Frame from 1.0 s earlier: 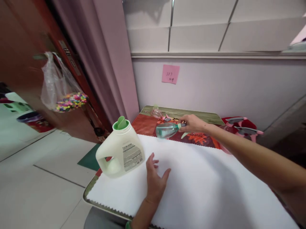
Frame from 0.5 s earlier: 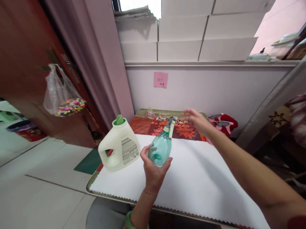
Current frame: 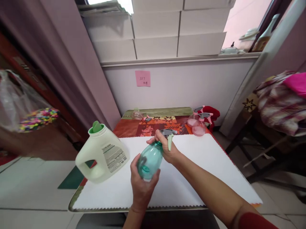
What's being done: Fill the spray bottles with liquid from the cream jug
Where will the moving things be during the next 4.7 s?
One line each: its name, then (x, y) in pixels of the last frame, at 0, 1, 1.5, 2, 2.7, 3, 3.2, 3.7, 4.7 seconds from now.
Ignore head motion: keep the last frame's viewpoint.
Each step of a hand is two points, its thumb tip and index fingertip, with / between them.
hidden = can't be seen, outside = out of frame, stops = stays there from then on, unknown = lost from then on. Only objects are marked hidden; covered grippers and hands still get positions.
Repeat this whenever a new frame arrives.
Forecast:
teal translucent spray bottle: (150, 162) (154, 173) (150, 150) (161, 137) stops
grey and green spray head with tube: (167, 137) (191, 120) (183, 137) (184, 139) stops
cream jug with green spout: (102, 155) (102, 155) (102, 155) (102, 155) (102, 155) (104, 156) (107, 155) (116, 160) (114, 159)
left hand: (154, 166)/(141, 156) (139, 167)/(162, 175) (156, 158)/(147, 147) (166, 142)/(157, 133) (104, 171)/(81, 174) (93, 164)/(89, 165) (92, 159)/(90, 162) (100, 158)/(98, 160) (114, 177)/(101, 167)
right hand: (156, 131)/(155, 142) (179, 111)/(179, 122) (183, 139)/(185, 137) (187, 140)/(188, 135) (138, 154)/(138, 146) (122, 160)/(122, 154) (130, 149)/(131, 144) (132, 141)/(133, 136) (142, 131)/(142, 132)

